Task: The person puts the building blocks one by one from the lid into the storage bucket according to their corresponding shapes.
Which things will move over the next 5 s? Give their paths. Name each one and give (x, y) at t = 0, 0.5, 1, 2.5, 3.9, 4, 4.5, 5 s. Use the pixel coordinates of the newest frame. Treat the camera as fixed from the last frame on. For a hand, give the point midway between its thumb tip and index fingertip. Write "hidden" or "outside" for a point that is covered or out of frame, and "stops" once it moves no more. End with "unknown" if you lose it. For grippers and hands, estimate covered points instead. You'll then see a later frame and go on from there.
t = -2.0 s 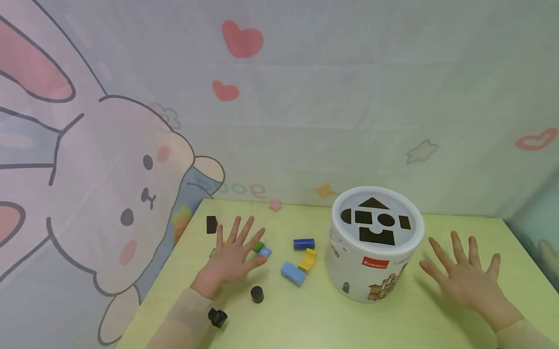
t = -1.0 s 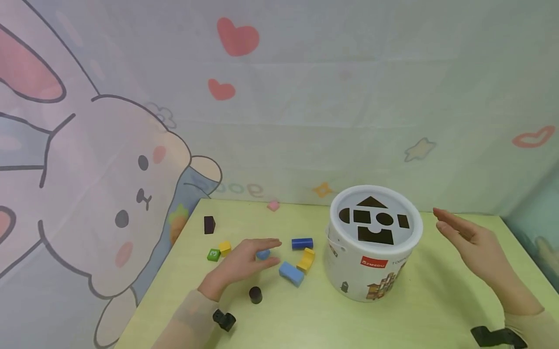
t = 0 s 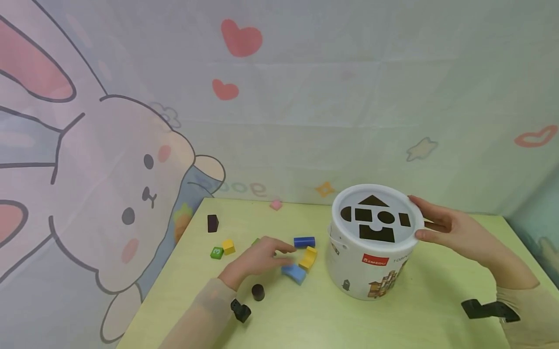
light blue arch block: (294, 273) (294, 273) (295, 272) (291, 277) (316, 242) (325, 241) (360, 231) (379, 230)
left hand: (292, 250) (289, 257) (289, 260) (285, 265) (303, 238) (311, 237) (341, 228) (360, 224)

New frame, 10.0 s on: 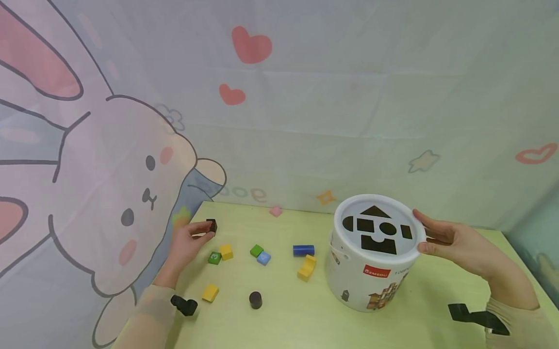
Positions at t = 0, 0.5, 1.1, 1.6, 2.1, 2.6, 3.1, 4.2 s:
dark brown triangular block: (211, 226) (211, 226) (211, 227) (210, 228) (208, 229) (205, 232) (202, 234) (211, 226)
left hand: (215, 224) (214, 219) (215, 218) (214, 220) (212, 221) (209, 223) (204, 226) (208, 222)

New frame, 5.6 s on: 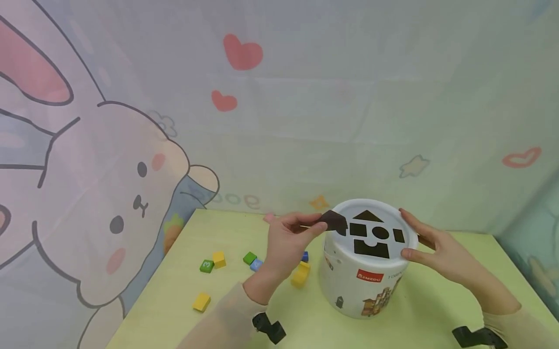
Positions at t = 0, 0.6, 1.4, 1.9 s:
dark brown triangular block: (333, 220) (363, 216) (370, 212) (368, 213)
left hand: (318, 219) (347, 214) (356, 207) (355, 209)

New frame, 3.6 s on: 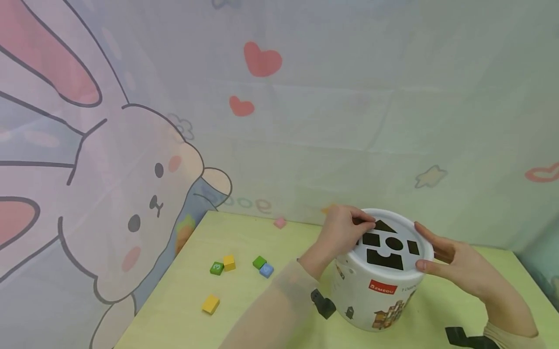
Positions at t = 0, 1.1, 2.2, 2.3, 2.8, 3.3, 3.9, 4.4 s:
dark brown cylinder block: hidden (257, 312) (259, 312) (258, 312) (259, 312) (260, 310) (271, 293) (286, 273)
left hand: (367, 221) (281, 257) (262, 307) (262, 307) (261, 306) (263, 304) (274, 288) (288, 269)

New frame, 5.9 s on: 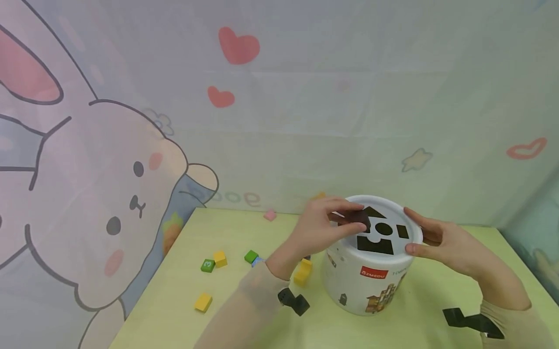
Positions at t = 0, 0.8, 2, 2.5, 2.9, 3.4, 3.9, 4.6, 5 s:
dark brown cylinder block: (359, 220) (379, 218) (386, 227) (385, 228) hidden hidden hidden hidden hidden
left hand: (357, 217) (373, 214) (381, 224) (380, 225) (378, 223) (378, 224) (335, 217) (265, 233) (236, 249)

